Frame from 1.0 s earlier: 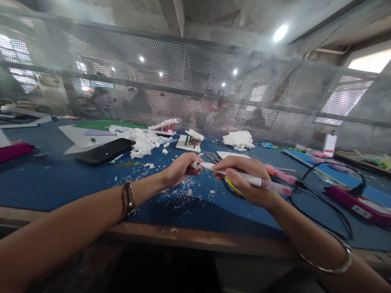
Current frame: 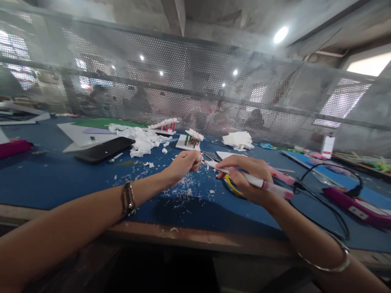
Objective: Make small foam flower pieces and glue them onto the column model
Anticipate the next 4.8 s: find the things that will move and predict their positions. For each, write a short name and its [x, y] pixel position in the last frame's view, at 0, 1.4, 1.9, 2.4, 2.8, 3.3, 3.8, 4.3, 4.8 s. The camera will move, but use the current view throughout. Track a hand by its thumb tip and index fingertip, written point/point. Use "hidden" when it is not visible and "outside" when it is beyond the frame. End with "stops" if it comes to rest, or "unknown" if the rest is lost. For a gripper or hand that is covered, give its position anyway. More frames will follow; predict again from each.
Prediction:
left hand: [200, 158]/[189, 162] [201, 154]/[192, 165] [201, 154]/[192, 164] [201, 155]/[191, 163] [202, 157]/[191, 162] [202, 156]/[191, 162] [202, 154]/[191, 161] [203, 151]/[191, 162] [203, 154]/[190, 163]
right hand: [227, 169]/[216, 172] [231, 165]/[220, 168] [230, 170]/[218, 174] [231, 169]/[220, 171] [233, 170]/[220, 172] [232, 169]/[219, 173] [233, 169]/[219, 170] [235, 165]/[221, 166] [233, 169]/[220, 169]

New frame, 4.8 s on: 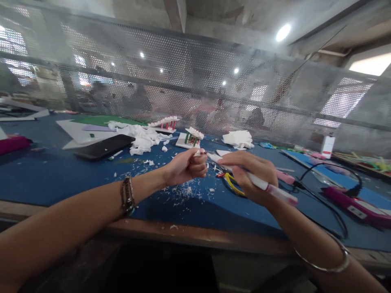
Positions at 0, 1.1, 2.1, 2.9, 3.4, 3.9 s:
left hand: [203, 153]/[190, 162] [203, 163]/[190, 163] [203, 159]/[189, 161] stops

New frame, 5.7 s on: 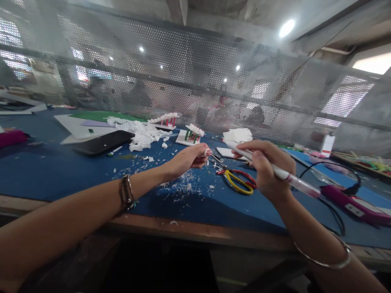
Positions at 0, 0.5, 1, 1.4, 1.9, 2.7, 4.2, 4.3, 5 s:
white craft pen knife with pink end: [274, 169] [273, 162] [265, 165] [267, 163] [261, 166] [257, 172] [253, 172] [256, 172] [249, 174]
left hand: [209, 150]/[202, 158] [212, 153]/[208, 153] [210, 157]/[207, 153] [211, 158]/[205, 155] [208, 160]/[200, 154] [207, 159]/[199, 153] [208, 153]/[207, 153] [207, 152]/[207, 153] [204, 151]/[205, 150]
right hand: [252, 153]/[237, 153] [254, 150]/[240, 154] [246, 155]/[235, 161] [247, 155]/[234, 160] [244, 157]/[231, 163] [238, 162]/[224, 168] [237, 162]/[223, 166] [236, 162]/[223, 166] [232, 163]/[221, 166]

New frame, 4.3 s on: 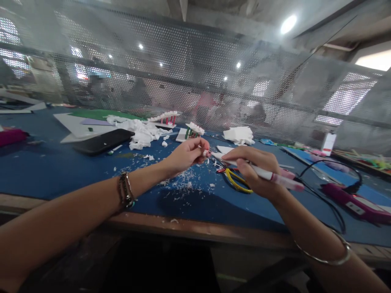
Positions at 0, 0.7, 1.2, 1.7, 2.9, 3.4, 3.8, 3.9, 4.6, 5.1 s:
white craft pen knife with pink end: [256, 170] [250, 172] [245, 174] [243, 176] [230, 179] [232, 179] [241, 180] [236, 180] [236, 174] [232, 177]
small white foam piece: [205, 153] [204, 152] [202, 147] [201, 148] [200, 147] [200, 147] [203, 145] [202, 148] [202, 144] [201, 144]
left hand: [207, 150]/[207, 151] [204, 149]/[205, 148] [205, 152]/[207, 142] [204, 154]/[210, 142] [204, 149]/[210, 139] [205, 150]/[210, 142] [207, 149]/[209, 141] [206, 149]/[208, 141] [197, 142]/[205, 140] [196, 141]/[204, 139]
right hand: [236, 160]/[223, 164] [232, 161]/[221, 164] [228, 165]/[216, 162] [223, 168]/[213, 163] [222, 171]/[210, 171] [222, 170]/[210, 168] [225, 168]/[214, 166] [224, 169]/[213, 167] [222, 167]/[212, 161] [220, 168]/[208, 160]

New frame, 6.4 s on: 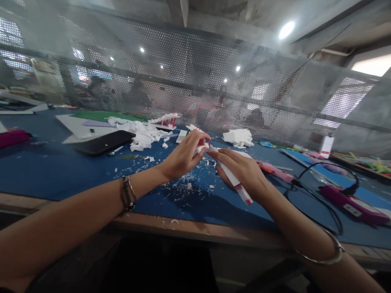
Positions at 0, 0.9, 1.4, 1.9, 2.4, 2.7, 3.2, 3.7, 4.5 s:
left hand: [206, 149]/[212, 143] [204, 145]/[203, 145] [200, 141]/[195, 134] [200, 145]/[198, 135] [201, 144]/[199, 137] [200, 145]/[199, 138] [197, 147]/[198, 142] [201, 141]/[201, 143] [204, 142]/[202, 145]
right hand: [220, 165]/[210, 154] [219, 163]/[210, 151] [217, 163]/[210, 150] [215, 165]/[207, 152] [213, 165]/[205, 152] [215, 164]/[207, 150] [217, 161]/[210, 148] [220, 159]/[213, 146] [218, 163]/[209, 150]

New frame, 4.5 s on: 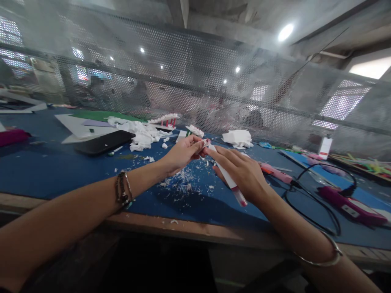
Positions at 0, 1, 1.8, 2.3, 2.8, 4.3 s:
left hand: [204, 143]/[202, 146] [201, 144]/[199, 150] [200, 143]/[198, 150] [201, 144]/[199, 148] [201, 143]/[199, 146] [207, 151]/[200, 149]
right hand: [218, 164]/[208, 151] [218, 167]/[213, 167] [217, 166]/[213, 165] [215, 167]/[212, 164] [217, 167]/[212, 166] [216, 167]/[214, 167]

